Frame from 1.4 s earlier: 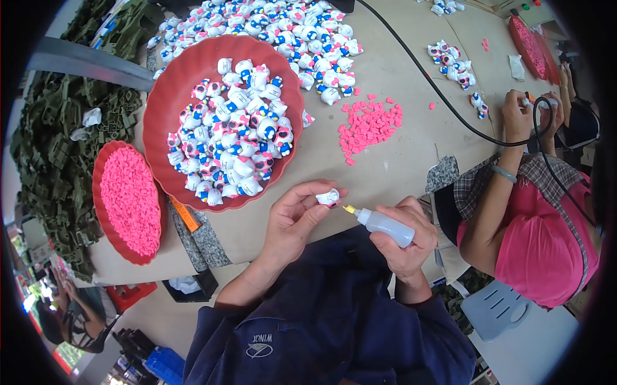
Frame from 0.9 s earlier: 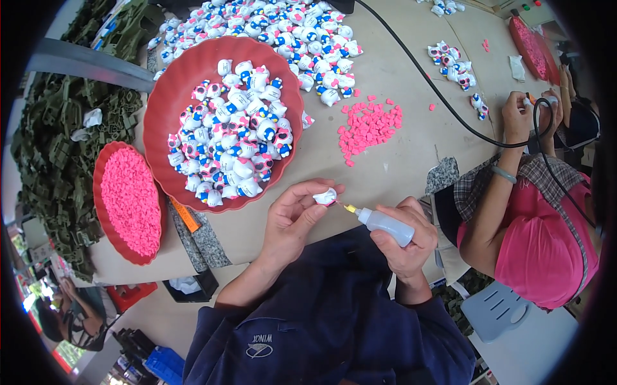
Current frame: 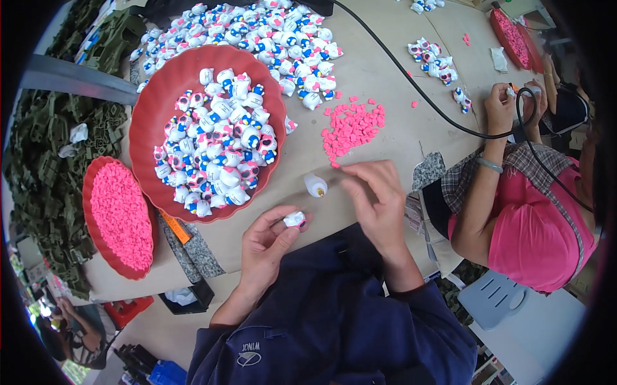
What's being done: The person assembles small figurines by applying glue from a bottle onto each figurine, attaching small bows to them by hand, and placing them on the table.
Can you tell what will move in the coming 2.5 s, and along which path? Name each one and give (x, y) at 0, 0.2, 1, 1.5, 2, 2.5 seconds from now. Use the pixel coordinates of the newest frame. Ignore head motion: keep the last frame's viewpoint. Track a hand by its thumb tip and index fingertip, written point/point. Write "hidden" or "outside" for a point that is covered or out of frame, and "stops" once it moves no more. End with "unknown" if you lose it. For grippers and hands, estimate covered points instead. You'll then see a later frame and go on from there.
small white cat figurine: (295, 220) (302, 219) (317, 224) (319, 225) hidden hidden
small pink bow: (335, 165) (335, 165) (326, 224) (324, 229) hidden hidden
left hand: (296, 230)/(294, 207) (301, 229)/(299, 207) (320, 237)/(313, 218) (318, 236)/(318, 216) (266, 205)/(249, 184) (240, 153)/(234, 116)
right hand: (340, 186)/(343, 169) (342, 172)/(343, 163) (331, 231)/(333, 222) (333, 233)/(333, 222) (327, 211)/(339, 188) (323, 197)/(327, 178)

